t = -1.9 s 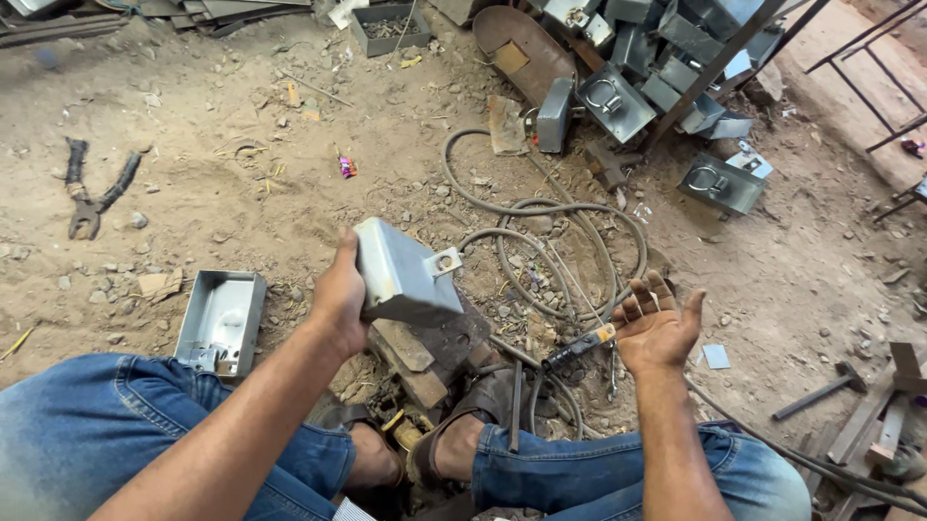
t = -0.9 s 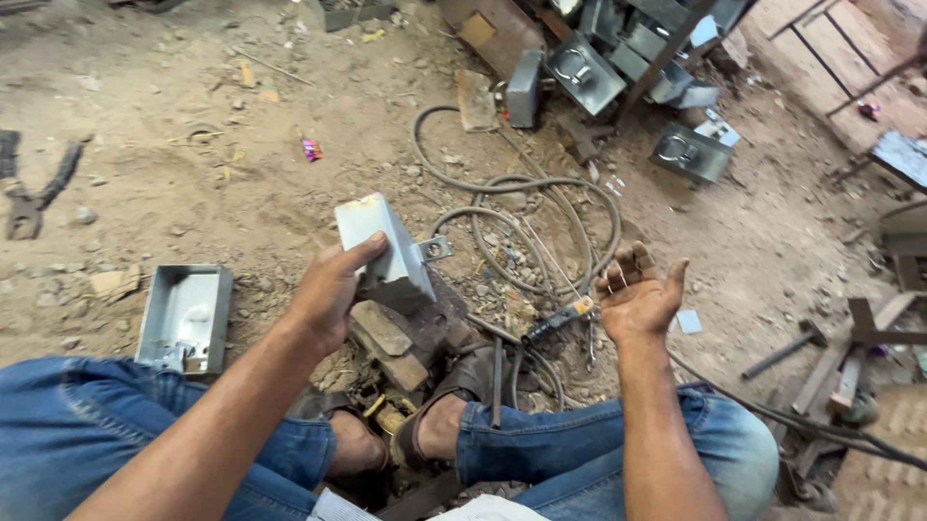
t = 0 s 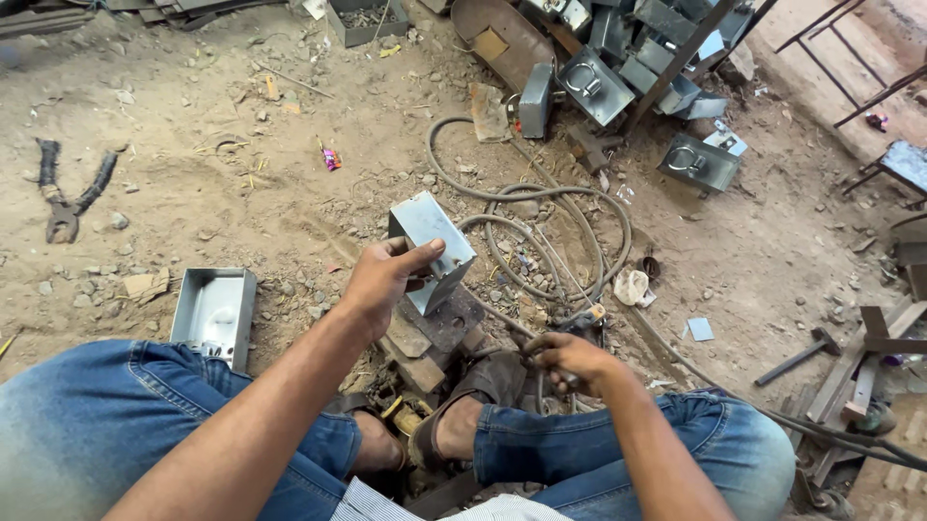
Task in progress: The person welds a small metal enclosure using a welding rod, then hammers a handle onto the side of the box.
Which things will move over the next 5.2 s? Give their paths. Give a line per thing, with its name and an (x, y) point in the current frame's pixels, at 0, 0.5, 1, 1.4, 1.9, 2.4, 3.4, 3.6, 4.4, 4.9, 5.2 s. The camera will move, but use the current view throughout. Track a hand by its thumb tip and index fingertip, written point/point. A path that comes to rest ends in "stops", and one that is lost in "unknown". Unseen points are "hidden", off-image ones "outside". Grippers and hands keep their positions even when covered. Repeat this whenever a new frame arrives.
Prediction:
ball-peen hammer with dark metal handle: (558, 369) (565, 360) (579, 303) (707, 250) (499, 282) (499, 348) (519, 347) (521, 348) (528, 345) (489, 318) (468, 316)
left hand: (437, 244)/(440, 254) (422, 231)/(420, 248) (425, 235)/(381, 169) (434, 251)/(421, 206) (424, 249)/(415, 207) (427, 243)/(418, 200) (424, 249)/(408, 207) (426, 251)/(409, 211) (439, 251)/(428, 218) (435, 254)/(419, 219) (432, 255)/(414, 223)
right hand: (541, 361)/(530, 351) (565, 353)/(556, 329) (602, 306)/(573, 328) (754, 311)/(697, 313) (536, 306)/(542, 343) (513, 348)/(503, 375) (515, 338)/(506, 365) (514, 339)/(505, 364) (532, 336)/(521, 358) (519, 341)/(508, 368) (512, 331)/(519, 336)

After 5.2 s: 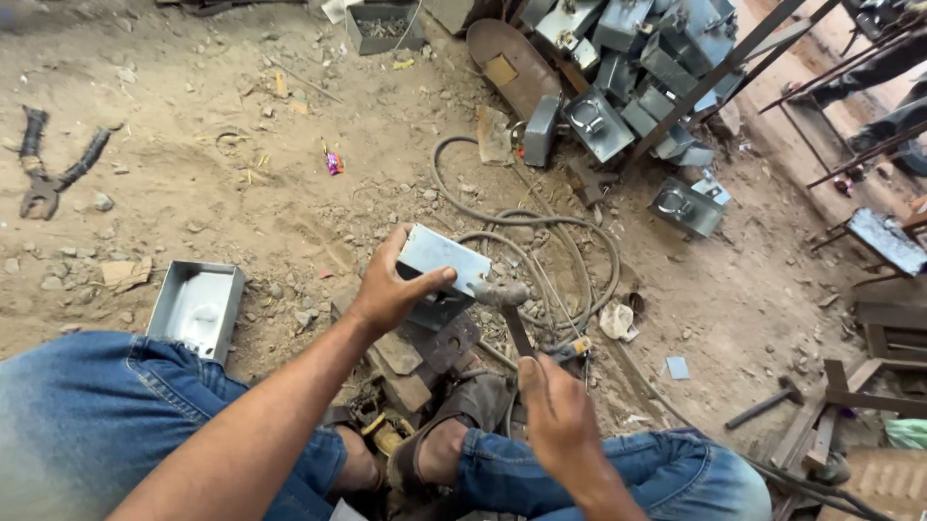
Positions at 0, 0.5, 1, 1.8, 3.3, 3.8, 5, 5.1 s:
small metal box with ring handle: (442, 272) (438, 264) (444, 267) (452, 266) (446, 272) (466, 255) (402, 268) (401, 272)
ball-peen hammer with dark metal handle: (523, 344) (539, 314) (551, 285) (467, 283) (475, 253) (634, 335) (504, 342) (518, 328)
left hand: (452, 275)/(433, 240) (450, 270)/(429, 245) (452, 270)/(432, 241) (462, 275)/(428, 228) (465, 277)/(432, 240) (455, 256)/(437, 202) (436, 277)/(446, 263) (433, 276)/(445, 264)
right hand: (529, 357)/(531, 362) (529, 334)/(531, 352) (547, 305)/(542, 331) (480, 293)/(491, 331) (482, 257)/(495, 288) (665, 340)/(613, 346) (501, 319)/(495, 339) (517, 314)/(505, 342)

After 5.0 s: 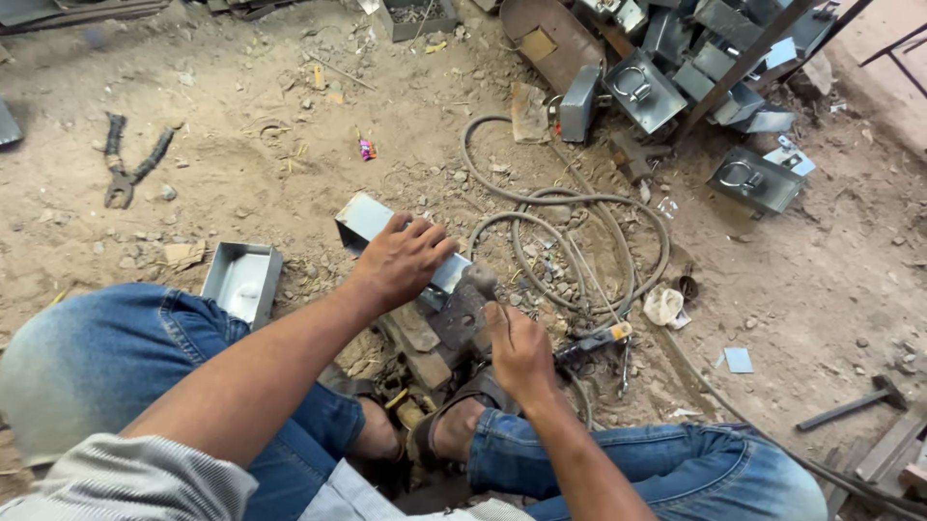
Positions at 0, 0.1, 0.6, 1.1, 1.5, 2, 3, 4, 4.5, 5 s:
small metal box with ring handle: (403, 249) (402, 253) (402, 250) (399, 250) (394, 254) (409, 244) (414, 247) (408, 234) (462, 229) (465, 224)
ball-peen hammer with dark metal handle: (503, 326) (518, 311) (504, 306) (530, 319) (558, 322) (545, 316) (545, 313) (560, 312) (541, 282) (513, 247)
left hand: (437, 258)/(449, 244) (435, 257)/(449, 245) (431, 263)/(445, 250) (425, 260)/(441, 248) (419, 258)/(435, 246) (437, 253)/(452, 242) (416, 280)/(408, 227) (443, 245)/(453, 212) (466, 236)/(431, 215) (466, 240)/(427, 211)
right hand: (496, 300)/(496, 323) (514, 296)/(506, 326) (499, 297)/(498, 324) (525, 299)/(518, 337) (557, 306)/(544, 342) (539, 305)/(534, 341) (542, 303)/(537, 340) (563, 296)/(549, 331) (549, 284)/(547, 328) (499, 253)/(503, 292)

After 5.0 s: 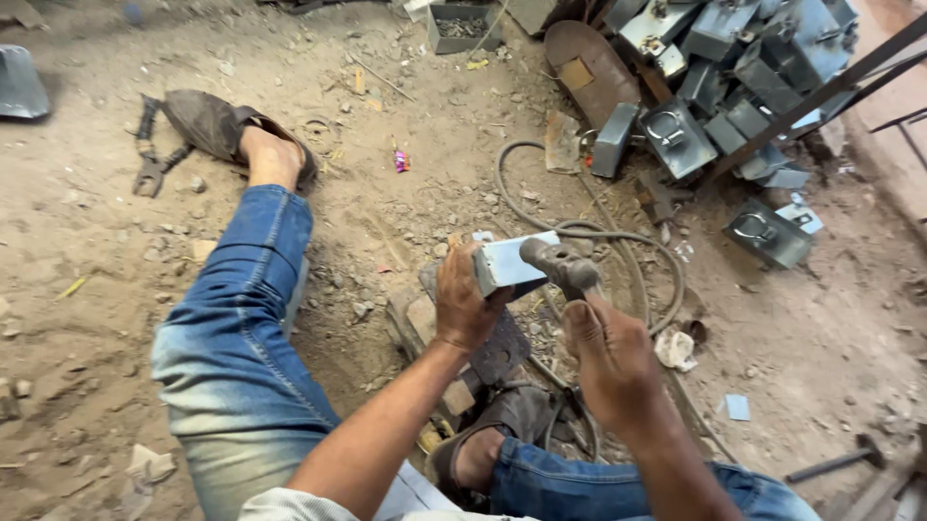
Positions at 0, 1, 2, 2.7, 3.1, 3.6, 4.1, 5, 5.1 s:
small metal box with ring handle: (514, 266) (515, 265) (492, 256) (450, 306) (456, 316) (457, 311) (486, 278) (504, 290) (505, 295)
ball-peen hammer with dark metal handle: (582, 308) (594, 342) (631, 380) (608, 388) (608, 393) (607, 392) (595, 392) (620, 332) (596, 330)
left hand: (515, 283)/(477, 247) (516, 283)/(478, 243) (475, 237)/(484, 208) (405, 309)/(389, 276) (415, 316)/(405, 270) (439, 302)/(455, 269) (464, 298)/(466, 258) stops
right hand: (573, 315)/(561, 348) (601, 337)/(590, 372) (625, 364)/(621, 384) (596, 373)/(590, 388) (594, 378)/(589, 395) (591, 377)/(589, 394) (609, 373)/(582, 400) (611, 330)/(597, 372) (603, 327)/(592, 369)

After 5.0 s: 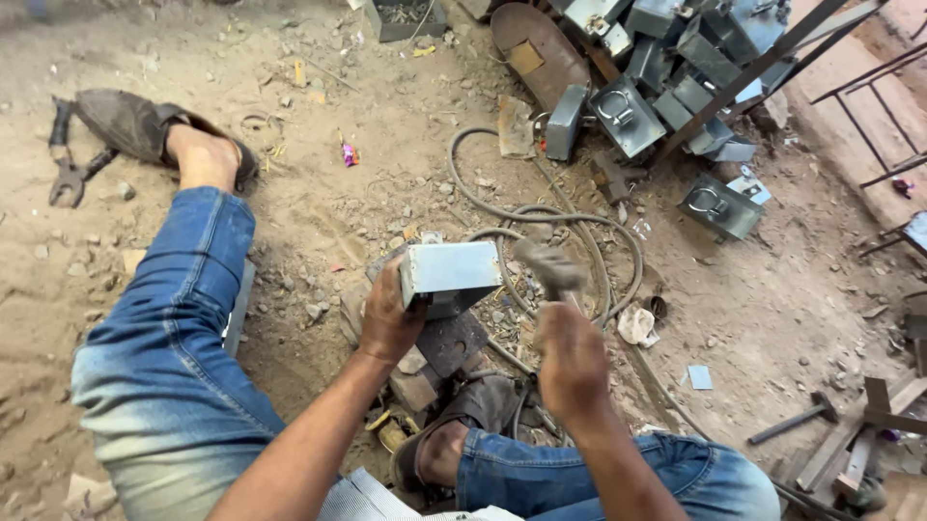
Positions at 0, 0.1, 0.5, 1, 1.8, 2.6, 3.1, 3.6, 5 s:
small metal box with ring handle: (452, 278) (454, 283) (453, 282) (446, 279) (453, 272) (458, 283) (457, 279) (453, 282) (401, 277)
ball-peen hammer with dark metal handle: (561, 310) (539, 310) (556, 289) (535, 269) (505, 302) (459, 276) (477, 270) (582, 326) (533, 333)
left hand: (425, 296)/(409, 257) (420, 294)/(409, 256) (419, 294)/(407, 257) (419, 295)/(410, 261) (433, 297)/(411, 258) (425, 301)/(410, 261) (432, 290)/(411, 262) (428, 303)/(416, 251) (401, 268)/(414, 248)
right hand: (551, 309)/(543, 352) (544, 306)/(539, 349) (549, 281)/(544, 321) (547, 264)/(547, 306) (488, 311)/(492, 351) (463, 275)/(468, 313) (459, 278)/(468, 314) (584, 313)/(562, 348) (534, 319)/(528, 351)

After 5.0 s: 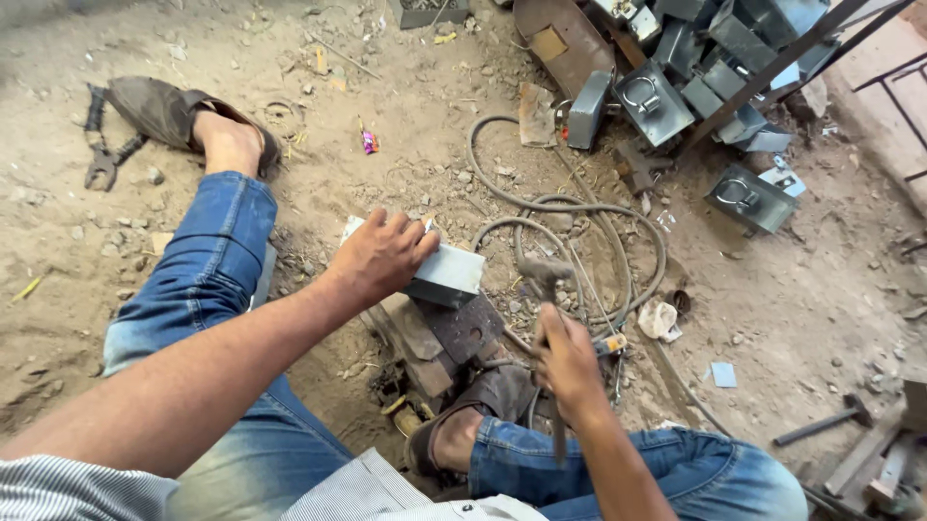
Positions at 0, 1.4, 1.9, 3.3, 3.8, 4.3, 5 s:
small metal box with ring handle: (417, 265) (508, 339) (517, 330) (511, 314) (471, 269) (446, 257) (448, 265)
ball-peen hammer with dark metal handle: (549, 326) (549, 396) (538, 397) (574, 346) (544, 360) (567, 317) (475, 321)
left hand: (417, 255)/(431, 235) (470, 352)/(439, 309) (467, 359)/(439, 328) (453, 299)/(460, 316) (428, 277)/(429, 279) (398, 287)/(404, 298) (404, 290)/(400, 308)
right hand: (551, 311)/(543, 343) (567, 334)/(563, 328) (568, 342)/(565, 331) (492, 357)/(566, 334) (492, 360)/(532, 338) (562, 341)/(550, 309) (471, 354)/(466, 363)

